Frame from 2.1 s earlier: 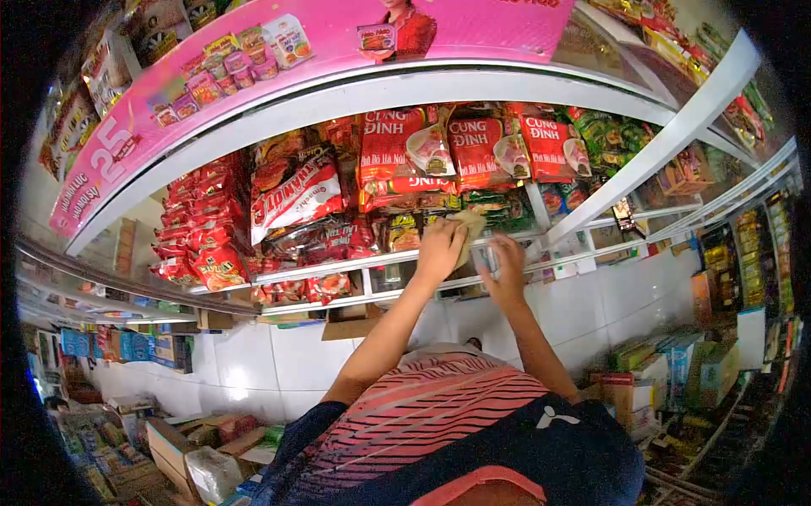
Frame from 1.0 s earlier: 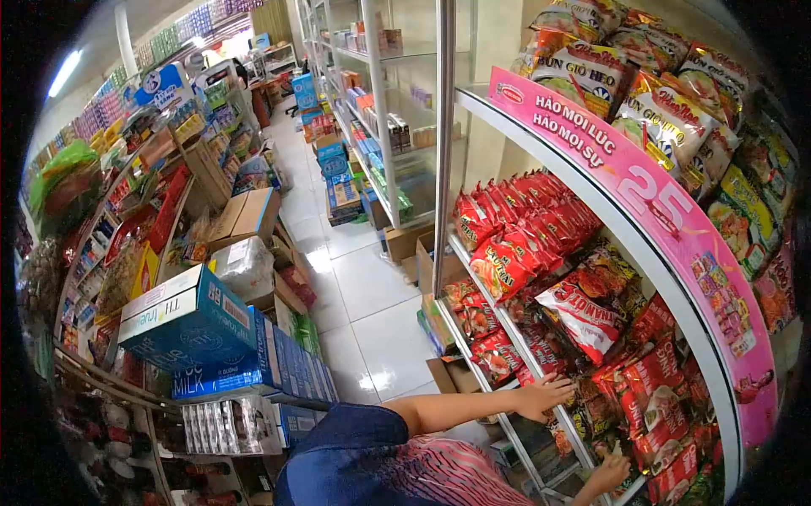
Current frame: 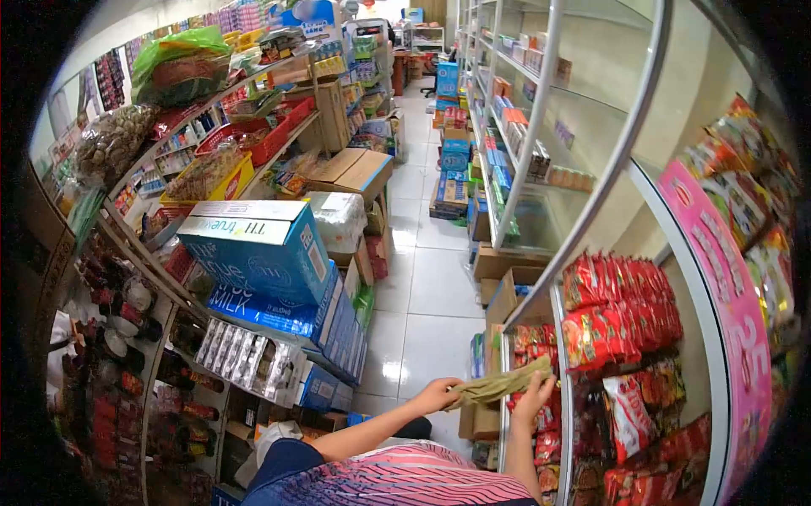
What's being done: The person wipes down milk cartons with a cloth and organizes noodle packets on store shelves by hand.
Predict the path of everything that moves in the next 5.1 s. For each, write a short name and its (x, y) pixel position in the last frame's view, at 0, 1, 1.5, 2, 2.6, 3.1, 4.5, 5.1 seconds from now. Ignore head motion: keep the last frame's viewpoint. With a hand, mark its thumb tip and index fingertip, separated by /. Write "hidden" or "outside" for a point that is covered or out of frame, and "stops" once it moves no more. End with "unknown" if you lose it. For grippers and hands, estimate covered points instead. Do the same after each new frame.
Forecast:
olive-green cleaning cloth: (501, 383) (347, 207) (256, 213) (189, 208) (215, 212) (267, 213) (178, 227) (231, 236)
white and blue TH true MILK carton: (257, 250) (257, 250) (246, 239) (246, 241) (249, 236) (247, 233) hidden (247, 227)
left hand: (462, 396)/(468, 390) (308, 252)/(309, 240) (284, 227)/(281, 221) (280, 231)/(278, 225) (282, 231)/(279, 225) (284, 234)/(270, 226) unknown
right hand: (539, 374)/(544, 370) (348, 189)/(336, 193) (259, 211)/(250, 209) (190, 208)/(186, 208) (214, 214)/(213, 212) (267, 218)/(269, 213) (175, 228)/(175, 224) (228, 238)/(229, 235)

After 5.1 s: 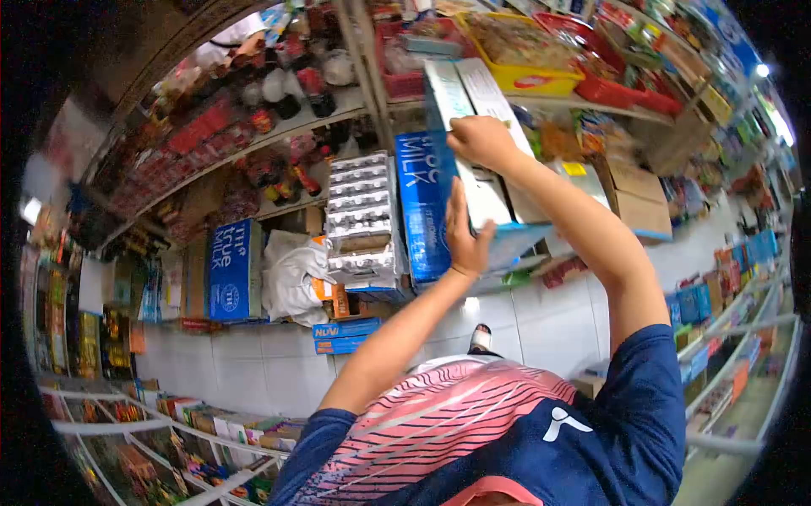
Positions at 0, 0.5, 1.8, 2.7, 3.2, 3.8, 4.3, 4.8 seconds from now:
olive-green cleaning cloth: (456, 139) (490, 235) (534, 242) (445, 237) (450, 221) (440, 176) (420, 87) (406, 139)
white and blue TH true MILK carton: (479, 154) (495, 158) (514, 155) (475, 157) (471, 157) (465, 143) (471, 118) (459, 117)
left hand: (489, 217)/(457, 181) (526, 169)/(520, 138) (511, 239)/(508, 201) (439, 239)/(442, 224) (443, 217)/(440, 201) (440, 162)/(422, 147) (427, 91)/(412, 82) (411, 144)/(409, 137)
right hand: (450, 138)/(457, 134) (483, 243)/(489, 235) (526, 252)/(543, 225) (481, 195)/(487, 179) (482, 193)/(488, 179) (487, 191)/(489, 180) (497, 204)/(497, 200) (498, 212)/(495, 206)

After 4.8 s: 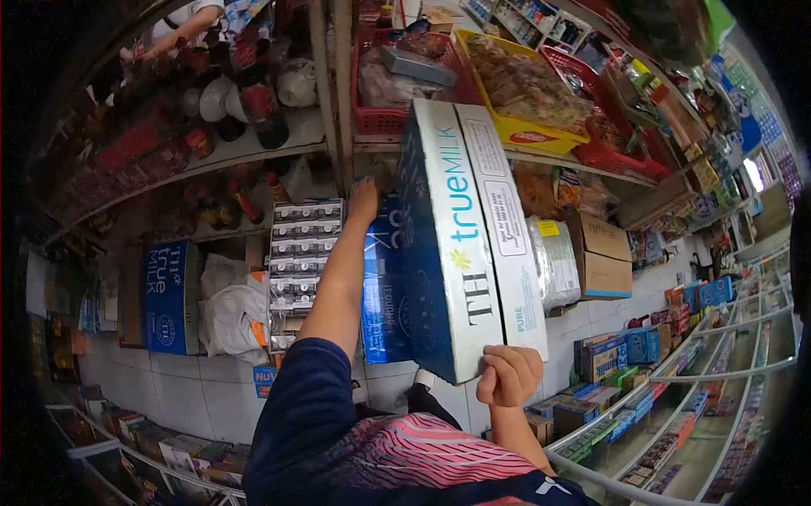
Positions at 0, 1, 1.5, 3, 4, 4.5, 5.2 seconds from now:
olive-green cleaning cloth: (369, 185) (401, 359) (559, 399) (495, 152) (515, 169) (473, 265) (526, 265)
white and blue TH true MILK carton: (466, 238) (456, 307) (574, 295) (561, 221) (572, 235) (563, 237) (564, 263)
left hand: (374, 191)/(373, 181) (397, 372)/(404, 358) (543, 427)/(526, 390) (535, 353)/(516, 333) (551, 349)/(526, 330) (528, 355)/(511, 332) (519, 355)/(511, 349)
right hand: (489, 363)/(487, 357) (488, 370)/(487, 370) (545, 443)/(584, 395) (493, 155)/(496, 135) (520, 182)/(513, 155) (471, 263)/(464, 249) (531, 276)/(528, 272)

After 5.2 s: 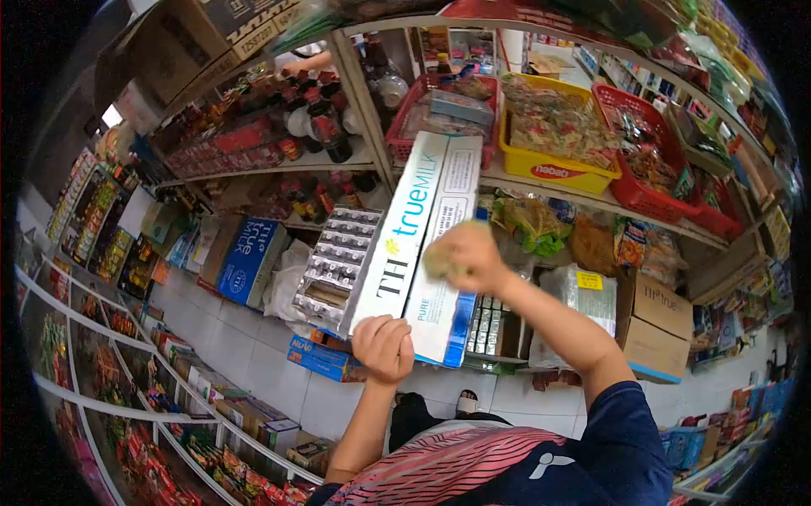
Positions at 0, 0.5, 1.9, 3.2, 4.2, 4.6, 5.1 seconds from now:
olive-green cleaning cloth: (440, 259) (455, 157) (435, 243) (395, 186) (434, 361) (459, 314) (471, 266)
left hand: (405, 335)/(406, 330) (405, 336)/(404, 327) (395, 338)/(394, 325) (402, 336)/(390, 327) (414, 316)/(402, 286) stops
right hand: (446, 273)/(440, 266) (457, 172)/(446, 166) (439, 247)/(432, 245) (399, 194)/(386, 174) (429, 383)/(422, 379) (452, 323)/(461, 301) (466, 277)/(472, 250)

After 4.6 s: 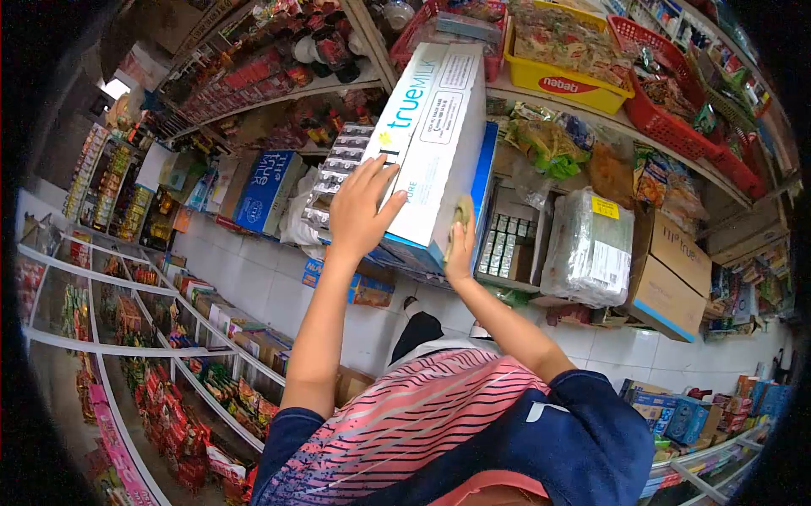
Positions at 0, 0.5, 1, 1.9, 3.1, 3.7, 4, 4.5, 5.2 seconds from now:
olive-green cleaning cloth: (461, 218) (469, 162) (468, 111) (486, 120) (495, 129) (477, 198) (465, 233) (462, 253) (364, 262)
white and blue TH true MILK carton: (431, 152) (436, 147) (431, 143) (425, 146) (426, 149) (427, 154) (427, 154) (427, 154) (367, 151)
left hand: (402, 195)/(394, 168) (399, 194)/(390, 171) (394, 193)/(387, 175) (440, 235)/(437, 224) (435, 233)/(436, 228) (465, 290)/(458, 268) (463, 295)/(457, 268) (460, 301)/(457, 275) (385, 287)/(362, 245)
right hand: (453, 225)/(463, 204) (464, 172)/(470, 147) (468, 121)/(469, 98) (474, 132)/(478, 118) (488, 129)/(488, 118) (474, 213)/(473, 195) (466, 244)/(464, 227) (468, 267)/(457, 252) (367, 295)/(357, 261)

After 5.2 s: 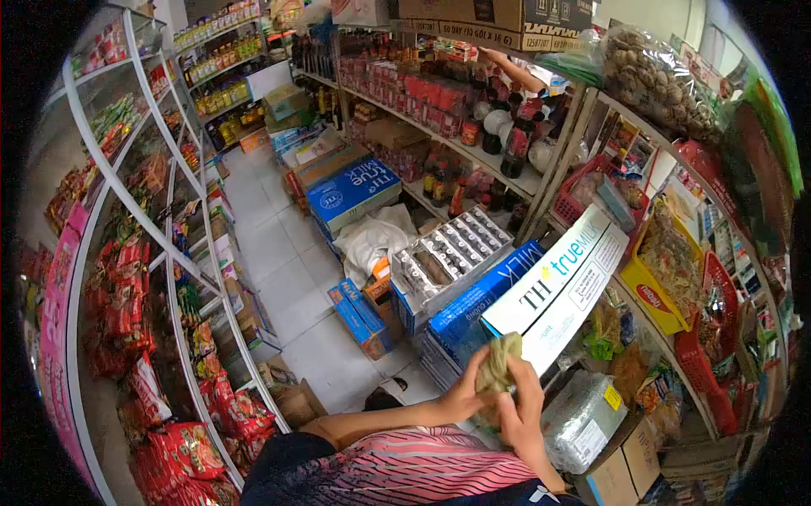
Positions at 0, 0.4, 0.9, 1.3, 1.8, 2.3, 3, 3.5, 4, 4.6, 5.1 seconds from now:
olive-green cleaning cloth: (499, 367) (490, 307) (485, 320) (476, 328) (491, 317) (540, 266) (536, 254) (532, 255) (511, 281) (540, 250) (456, 330)
white and blue TH true MILK carton: (558, 291) (560, 283) (543, 276) (543, 274) (544, 257) (557, 254) (572, 250) (568, 236) (545, 242) (545, 233) (531, 258)
left hand: (499, 393)/(493, 348) (489, 302)/(499, 288) (486, 309)/(492, 303) (486, 318)/(496, 314) (499, 302)/(505, 302) (542, 252)/(554, 256) (537, 257)/(545, 256) (530, 259)/(536, 256) (506, 283)/(518, 282) (540, 254)/(544, 253) (453, 331)/(462, 329)
right hand: (496, 396)/(505, 367) (505, 307)/(519, 287) (499, 298)/(511, 286) (505, 296)/(514, 285) (503, 296)/(516, 284) (513, 296)/(526, 289) (519, 298)/(529, 293) (519, 299)/(532, 291) (521, 301)/(530, 294) stops

